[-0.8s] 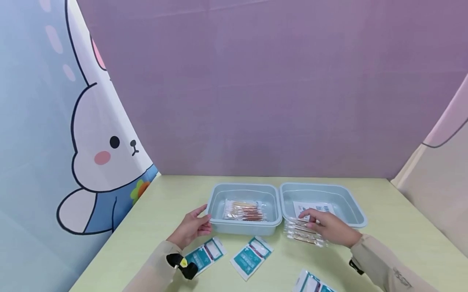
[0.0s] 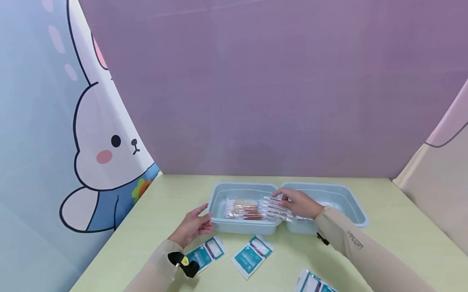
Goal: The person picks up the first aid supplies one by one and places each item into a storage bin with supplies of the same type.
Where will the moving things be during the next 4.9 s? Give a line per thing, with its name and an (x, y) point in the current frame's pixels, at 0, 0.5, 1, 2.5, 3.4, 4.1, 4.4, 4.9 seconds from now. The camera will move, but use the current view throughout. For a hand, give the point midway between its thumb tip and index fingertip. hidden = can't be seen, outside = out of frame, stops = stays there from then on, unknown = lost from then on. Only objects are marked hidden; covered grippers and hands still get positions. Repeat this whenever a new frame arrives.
clear pack of cotton swabs: (277, 209) (258, 195) (247, 195) (244, 208) (244, 214) stops
right hand: (274, 202) (255, 188) (243, 186) (249, 195) (262, 211) (298, 242) (315, 246) (350, 251)

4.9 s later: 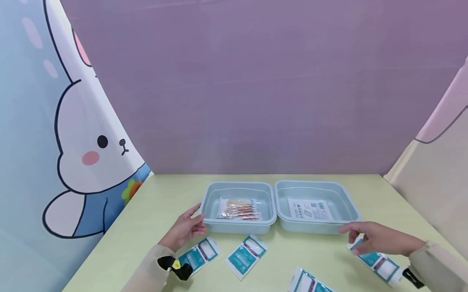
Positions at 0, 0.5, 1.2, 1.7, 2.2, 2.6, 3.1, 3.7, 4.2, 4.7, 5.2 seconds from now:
teal and white dressing packet: (197, 257) (197, 257) (197, 257) (197, 257) (197, 257) (200, 254) (206, 258) (217, 251) (244, 244) (270, 216) (280, 201)
left hand: (201, 209) (196, 214) (179, 235) (183, 244) unknown

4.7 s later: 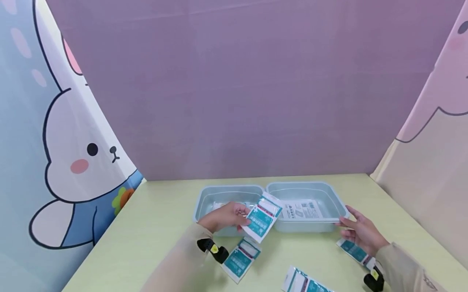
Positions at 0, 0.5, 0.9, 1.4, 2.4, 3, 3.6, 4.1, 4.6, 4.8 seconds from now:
teal and white dressing packet: (263, 217) (272, 201) (281, 196) (284, 193) (299, 213) stops
left hand: (250, 222) (262, 208) (272, 203) (276, 199) (284, 196) (294, 227) (298, 264) (295, 274) (294, 282) (296, 283)

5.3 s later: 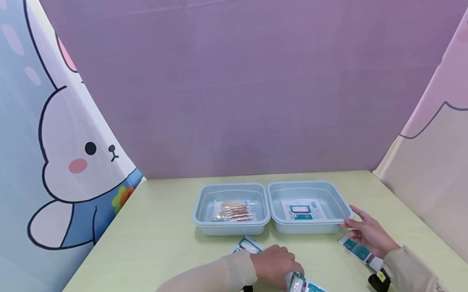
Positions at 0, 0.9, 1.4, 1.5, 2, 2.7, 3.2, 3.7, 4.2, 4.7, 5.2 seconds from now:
teal and white dressing packet: (309, 286) (308, 286) (335, 279) (336, 271) (314, 220) (289, 191) (287, 188) (285, 192) (295, 212) stops
left hand: (295, 285) (305, 285) (311, 262) (311, 253) (291, 213) (270, 191) (270, 183) (272, 186) (270, 188) (265, 210) (252, 235)

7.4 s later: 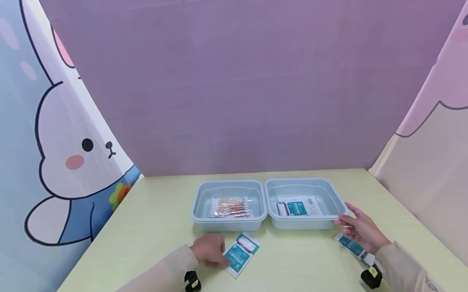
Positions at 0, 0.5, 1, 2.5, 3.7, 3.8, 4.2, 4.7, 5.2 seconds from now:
teal and white dressing packet: (241, 255) (240, 252) (247, 259) (260, 198) (266, 194) (267, 195) (269, 194) (273, 194) (276, 191)
left hand: (224, 260) (220, 256) (229, 257) (245, 208) (254, 202) (254, 202) (256, 202) (262, 201) (265, 201)

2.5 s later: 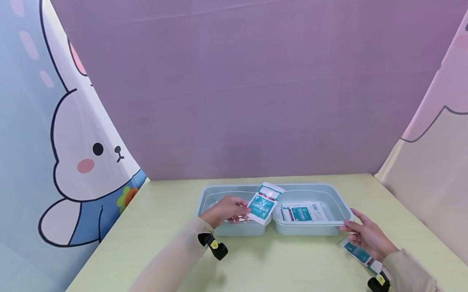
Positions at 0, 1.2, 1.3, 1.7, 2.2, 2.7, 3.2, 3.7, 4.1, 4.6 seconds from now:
teal and white dressing packet: (265, 203) (271, 199) (271, 199) (274, 199) (278, 199) (280, 196) (285, 193) (287, 194) (294, 194) (301, 213)
left hand: (250, 212) (258, 207) (259, 207) (261, 206) (267, 206) (270, 205) (275, 203) (276, 202) (280, 198) (284, 194)

